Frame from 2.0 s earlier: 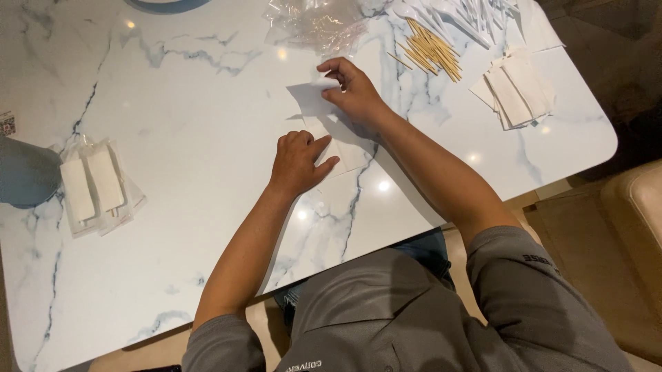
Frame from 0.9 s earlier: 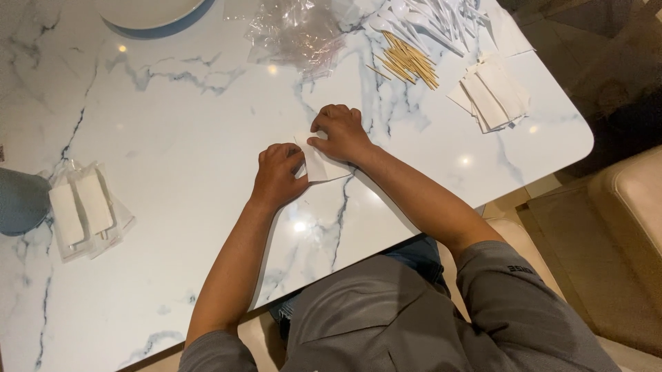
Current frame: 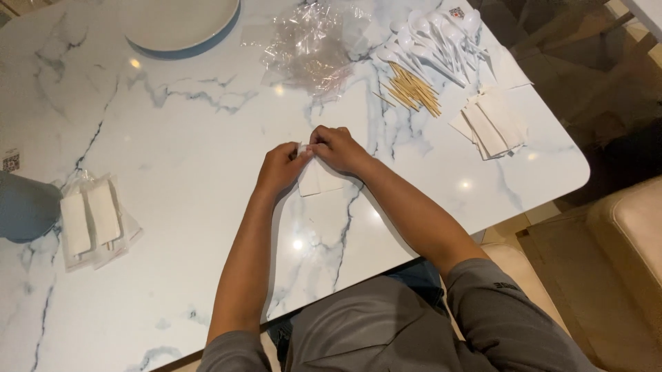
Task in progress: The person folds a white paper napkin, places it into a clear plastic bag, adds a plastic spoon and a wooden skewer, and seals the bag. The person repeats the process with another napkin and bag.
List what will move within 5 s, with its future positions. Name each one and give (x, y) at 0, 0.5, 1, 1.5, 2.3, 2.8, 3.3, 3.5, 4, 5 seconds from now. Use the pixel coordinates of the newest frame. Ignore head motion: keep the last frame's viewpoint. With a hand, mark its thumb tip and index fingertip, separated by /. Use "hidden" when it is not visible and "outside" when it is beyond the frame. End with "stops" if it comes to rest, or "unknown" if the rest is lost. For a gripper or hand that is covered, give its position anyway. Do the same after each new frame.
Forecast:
white paper napkin: (317, 174) (317, 171) (313, 167) (312, 163) (312, 164) (311, 162) (310, 160) (311, 163) (311, 151) (307, 164)
left hand: (307, 154)/(303, 152) (302, 148)/(305, 147) (298, 142)/(305, 143) (292, 140)/(300, 141) (290, 143)/(302, 151) (292, 142)/(306, 152) (285, 145)/(302, 157) (296, 147)/(308, 157) (291, 139)/(296, 162) (301, 141)/(311, 154)
right hand: (312, 148)/(311, 145) (308, 152)/(305, 134) (308, 141)/(309, 140) (317, 132)/(317, 116) (316, 131)/(309, 135) (314, 134)/(311, 140) (323, 132)/(319, 142) (314, 139)/(316, 144) (319, 130)/(318, 129) (310, 145)/(314, 156)

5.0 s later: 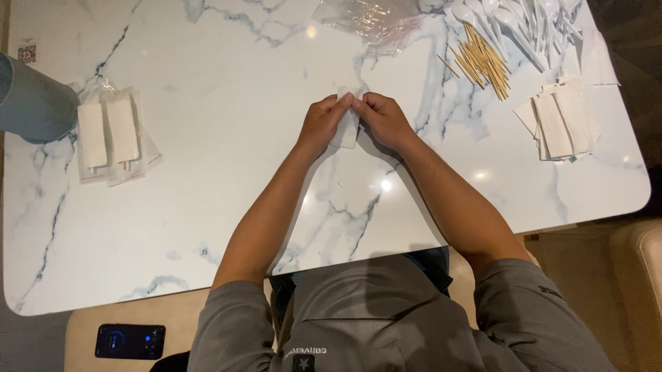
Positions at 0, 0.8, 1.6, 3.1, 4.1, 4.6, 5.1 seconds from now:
white paper napkin: (348, 122) (350, 124) (334, 111) (333, 111) (355, 123) (348, 121) (338, 113)
left hand: (349, 95)/(355, 112) (351, 89)/(360, 99) (319, 74)/(335, 84) (318, 76)/(334, 75) (355, 90)/(368, 106) (345, 86)/(358, 103) (323, 78)/(341, 81)
right hand: (356, 102)/(357, 115) (361, 95)/(357, 114) (353, 145)/(357, 146) (344, 135)/(348, 141) (360, 87)/(355, 112) (352, 113)/(356, 127) (360, 148)/(361, 149)

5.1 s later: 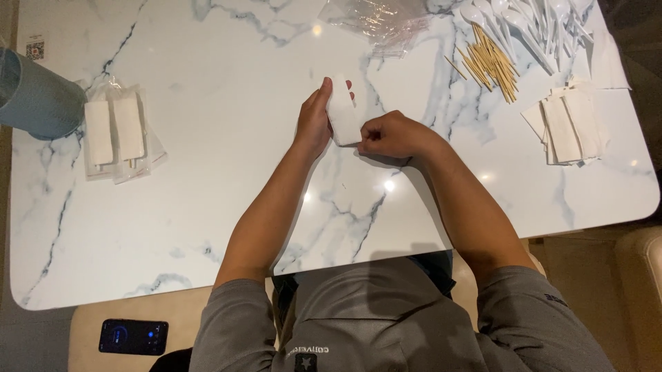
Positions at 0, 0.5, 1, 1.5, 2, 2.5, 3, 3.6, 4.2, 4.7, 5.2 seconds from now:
white paper napkin: (342, 112) (357, 124) (355, 124) (346, 115) (351, 119) (357, 123) (349, 116) (374, 99) (424, 69) stops
clear plastic bag: hidden hidden hidden hidden hidden hidden hidden hidden (359, 20) (344, 34) (344, 32)
left hand: (329, 77)/(346, 80) (353, 91)/(367, 99) (353, 90)/(365, 104) (336, 75)/(354, 86) (346, 90)/(358, 98) (354, 90)/(371, 107) (331, 81)/(351, 86) (364, 56)/(380, 67) (378, 32)/(380, 38) (367, 68)/(372, 64) (340, 61)/(346, 64)
right hand: (364, 148)/(365, 149) (358, 103)/(356, 114) (366, 97)/(365, 115) (352, 133)/(355, 137) (364, 120)/(365, 115) (363, 88)/(351, 110) (358, 126)/(363, 138) (377, 95)/(380, 107) (432, 63)/(428, 61) stops

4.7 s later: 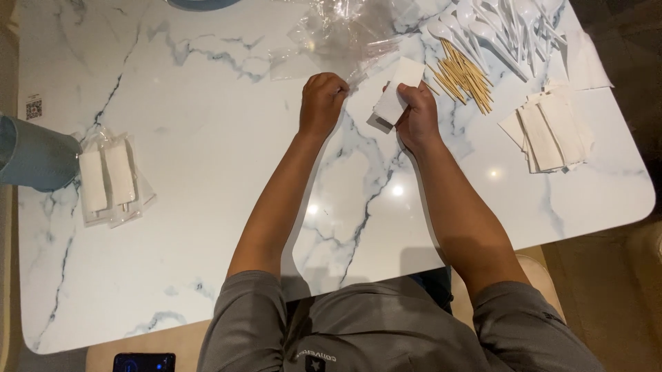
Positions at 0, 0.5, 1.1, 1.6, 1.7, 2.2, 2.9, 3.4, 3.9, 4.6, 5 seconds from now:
white paper napkin: (398, 91) (398, 91) (396, 90) (397, 89) (396, 89) (394, 89) (393, 89) (387, 84) (367, 82) (358, 92) (359, 92)
clear plastic bag: (316, 62) (316, 60) (315, 63) (308, 60) (312, 61) (310, 60) (323, 71) (333, 71) (307, 78) (325, 93) (335, 99)
left hand: (342, 91)/(347, 88) (316, 87)/(321, 90) (311, 78)/(312, 76) (293, 78)/(298, 75) (297, 79)/(296, 75) (295, 60)/(296, 70) (309, 65)/(315, 51) (328, 92)/(339, 77) (302, 93)/(298, 70) (316, 109)/(304, 88) (326, 105)/(312, 98)
right hand: (399, 84)/(399, 79) (399, 87)/(398, 77) (394, 87)/(396, 79) (394, 87)/(394, 78) (394, 86)/(394, 75) (392, 89)/(392, 76) (390, 88)/(391, 77) (386, 82)/(387, 75) (370, 74)/(360, 66) (352, 101)/(361, 99) (357, 100)/(368, 103)

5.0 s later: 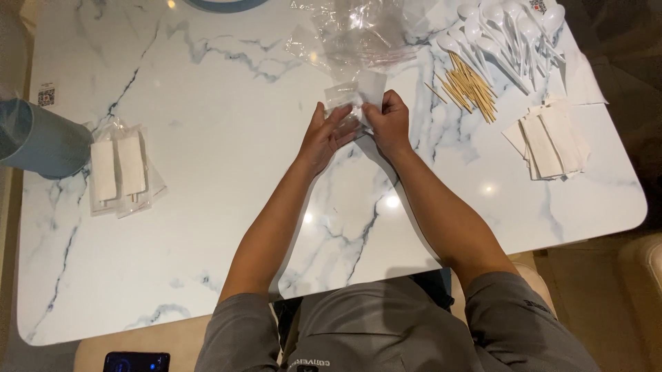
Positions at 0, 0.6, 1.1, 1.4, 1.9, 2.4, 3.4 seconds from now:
white paper napkin: (369, 98) (378, 95) (355, 125) (349, 133) (355, 135) stops
clear plastic bag: (346, 103) (336, 95) (325, 98) (326, 99) (312, 102) (323, 104) (313, 104)
left hand: (339, 108)/(323, 102) (324, 104)/(327, 105) (322, 102)/(322, 101) (328, 105)/(330, 104) (325, 103)/(333, 104) (331, 104)/(343, 108) (324, 101)/(338, 108)
right hand: (367, 106)/(378, 109) (369, 98)/(380, 95) (351, 124)/(357, 124) (342, 124)/(347, 128) (347, 120)/(351, 119) (346, 119)/(353, 107) (350, 114)/(349, 117)

